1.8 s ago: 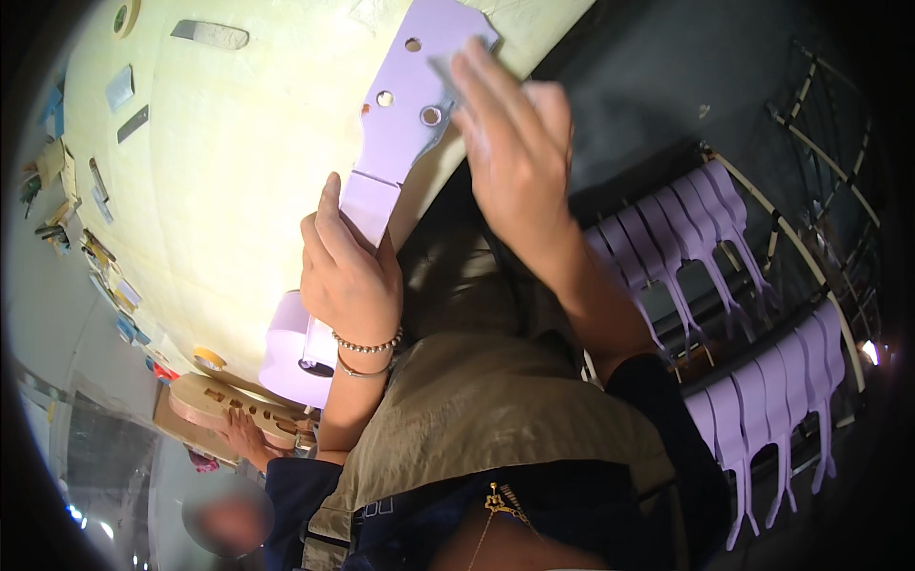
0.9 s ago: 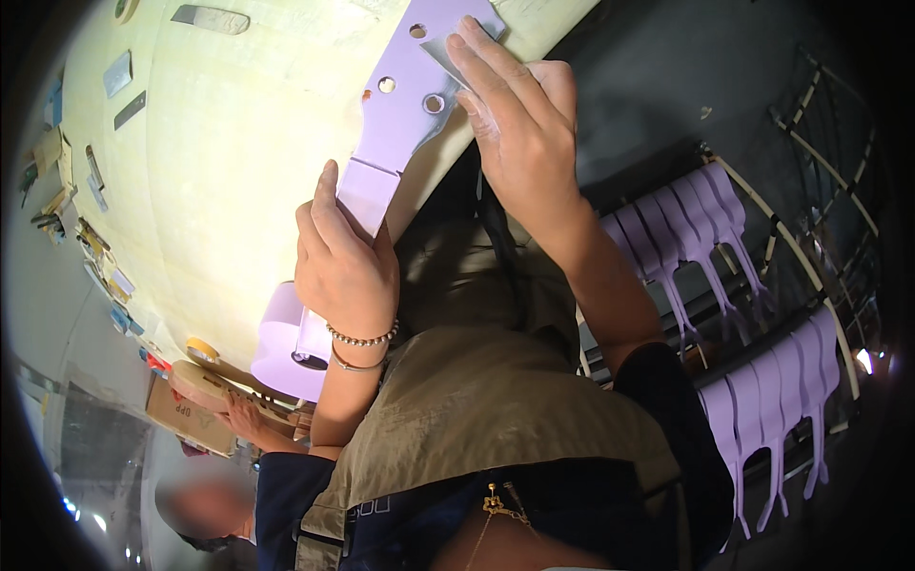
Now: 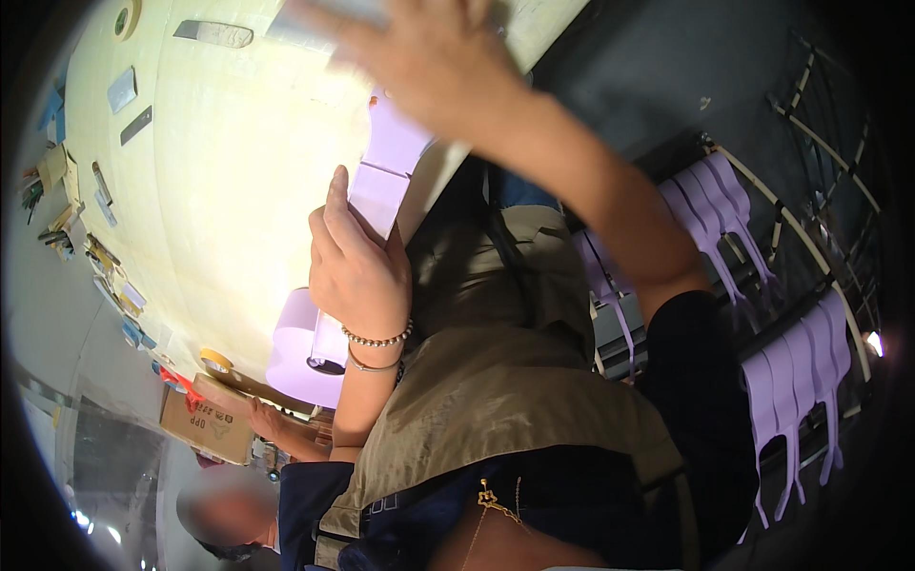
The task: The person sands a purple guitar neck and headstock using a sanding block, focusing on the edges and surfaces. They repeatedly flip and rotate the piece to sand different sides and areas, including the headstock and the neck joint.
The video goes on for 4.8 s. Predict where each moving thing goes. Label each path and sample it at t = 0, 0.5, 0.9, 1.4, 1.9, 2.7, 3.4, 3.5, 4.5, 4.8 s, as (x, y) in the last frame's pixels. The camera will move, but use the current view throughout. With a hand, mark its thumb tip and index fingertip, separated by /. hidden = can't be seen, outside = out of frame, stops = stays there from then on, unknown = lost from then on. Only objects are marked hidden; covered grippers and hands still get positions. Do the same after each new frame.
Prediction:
purple ukulele: (375, 203) (346, 315) (351, 477) (361, 479) (375, 482) (377, 204) (316, 486) (316, 486) (313, 311) (432, 155)
folded gray sandpaper: (307, 23) outside hidden hidden hidden hidden (640, 392) (640, 400) (606, 132) (578, 89)
left hand: (377, 222)/(337, 166) (358, 313)/(291, 289) (369, 410)/(299, 423) (358, 417)/(308, 431) (365, 420)/(320, 433) (380, 251)/(338, 207) (547, 423)/(563, 398) (536, 408)/(556, 423) (433, 167)/(482, 108) (452, 165)/(505, 83)

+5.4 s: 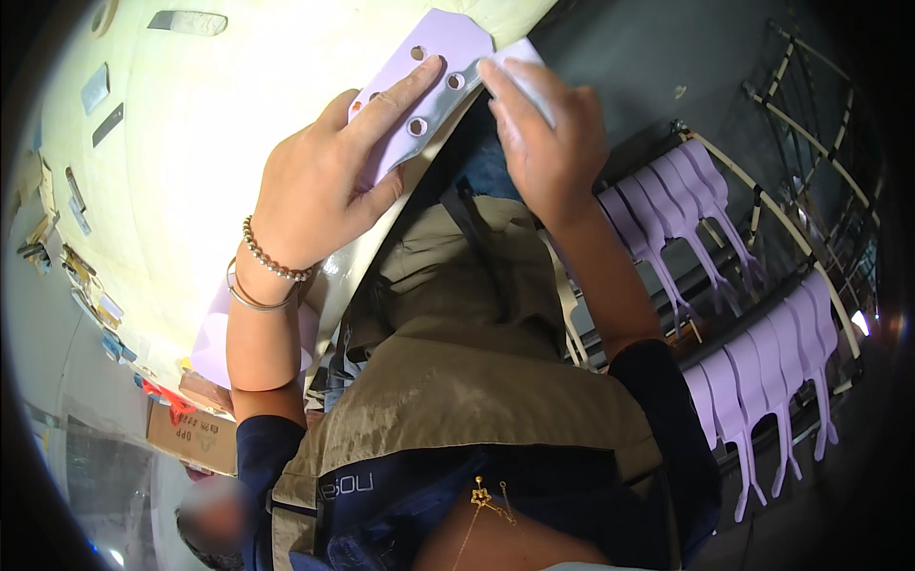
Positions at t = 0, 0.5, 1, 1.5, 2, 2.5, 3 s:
purple ukulele: (375, 160) (374, 158) (378, 158) (381, 157) (380, 158) (329, 223) (341, 197)
folded gray sandpaper: (523, 74) (520, 69) (524, 61) (520, 68) (536, 57) outside (488, 45)
left hand: (390, 171)/(441, 67) (374, 173)/(432, 69) (390, 167)/(442, 67) (378, 174)/(436, 66) (384, 165)/(437, 72) (572, 225)/(585, 180) (267, 207)/(264, 201)
right hand: (490, 116)/(479, 78) (492, 113)/(483, 74) (492, 107)/(487, 66) (494, 114)/(485, 74) (518, 95)/(517, 58) (642, 4)/outside (525, 41)/(489, 62)

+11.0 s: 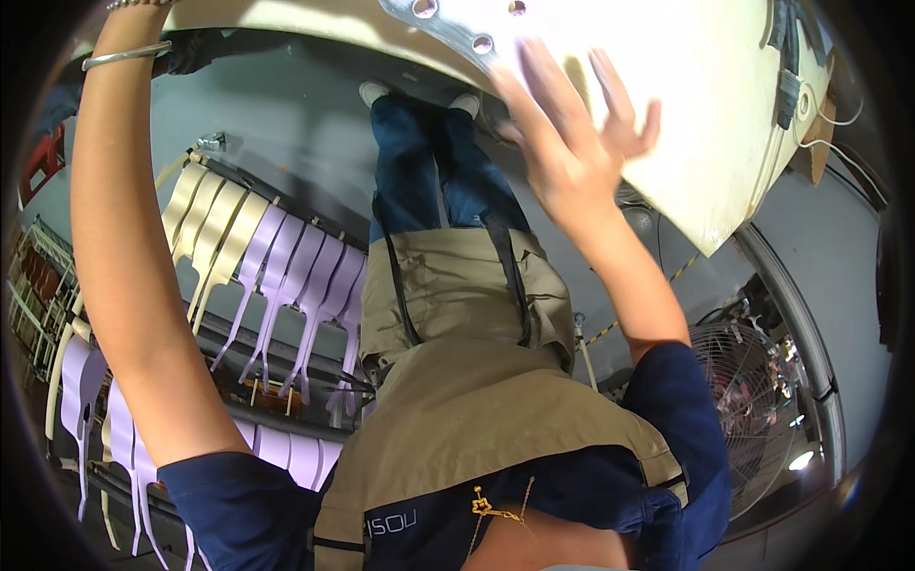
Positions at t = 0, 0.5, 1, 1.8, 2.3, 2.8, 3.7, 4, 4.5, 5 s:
folded gray sandpaper: (518, 71) (521, 78) (680, 180) (707, 164) (711, 146) (690, 131) (691, 134) (692, 131) (608, 83) (432, 17)
right hand: (508, 113)/(498, 69) (491, 122)/(492, 80) (653, 196)/(676, 155) (701, 185)/(721, 144) (707, 153)/(724, 116) (683, 132)/(703, 101) (685, 135)/(700, 100) (684, 132)/(700, 99) (578, 105)/(588, 51) (454, 68)/(408, 33)

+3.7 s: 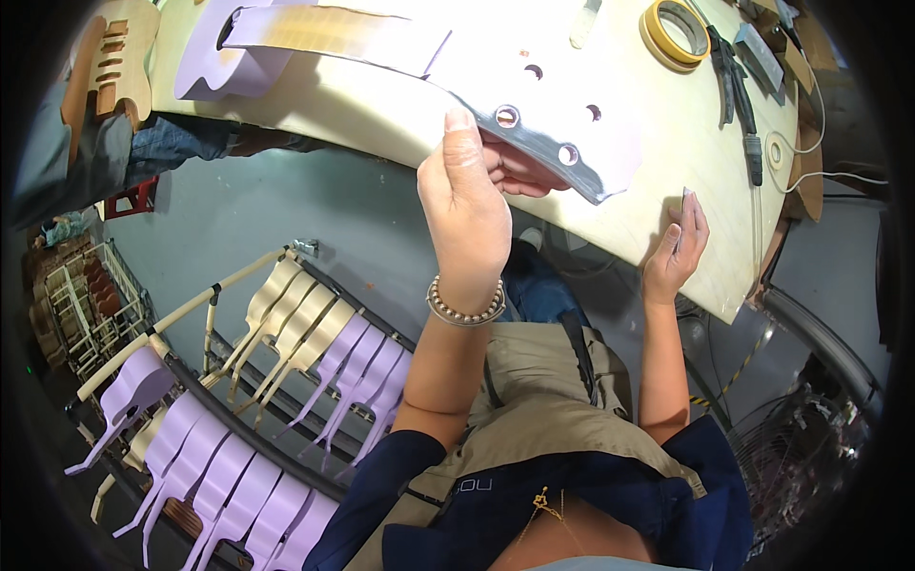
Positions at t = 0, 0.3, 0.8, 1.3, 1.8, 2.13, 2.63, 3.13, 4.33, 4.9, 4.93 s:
purple ukulele: (365, 37) (366, 37) (416, 101) (461, 126) stops
folded gray sandpaper: (682, 221) (683, 219) (612, 200) (511, 171) (519, 168) (523, 172) (510, 178) (501, 182) (520, 195) (516, 196) (503, 189)
left hand: (449, 109)/(521, 129) (438, 105)/(522, 130) (427, 133)/(439, 148) (466, 54)/(435, 59) (467, 54)/(439, 54) (467, 59)/(441, 59) (464, 61)/(440, 59) (463, 61)/(439, 62) (469, 61)/(448, 57) stops
right hand: (677, 223)/(685, 194) (675, 222)/(685, 193) (597, 218)/(597, 182) (524, 202)/(499, 180) (518, 199)/(499, 181) (519, 202)/(501, 185) (513, 209)/(498, 195) (512, 207)/(500, 176) (533, 213)/(510, 184) (526, 211)/(504, 180) (523, 209)/(500, 178)

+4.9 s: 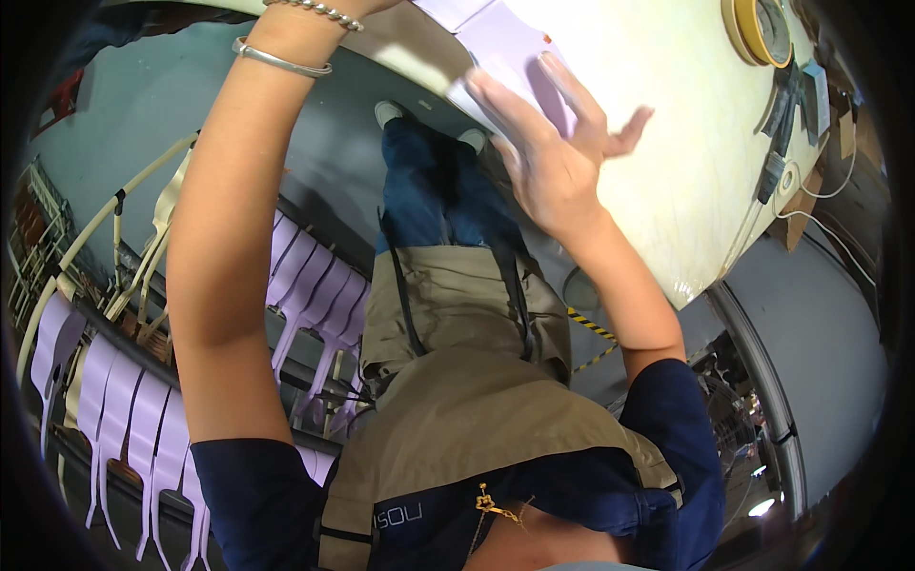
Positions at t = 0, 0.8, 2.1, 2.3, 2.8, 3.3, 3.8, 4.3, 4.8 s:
purple ukulele: (450, 10) (456, 17) (441, 7) (441, 7) (441, 7) (441, 7) outside outside outside
folded gray sandpaper: (479, 100) (491, 114) (667, 185) (618, 191) (548, 152) (642, 180) (519, 125) (504, 115) (483, 101)
left hand: outside outside (579, 218)/(605, 186) (545, 238)/(556, 230) (484, 150)/(481, 143) (495, 159)/(513, 124) unknown
right hand: (496, 130)/(481, 86) (495, 129)/(489, 100) (696, 200)/(686, 167) (653, 176)/(623, 143) (621, 205)/(566, 133) (633, 195)/(654, 132) (505, 152)/(524, 118) (512, 147)/(508, 102) (512, 137)/(502, 92)

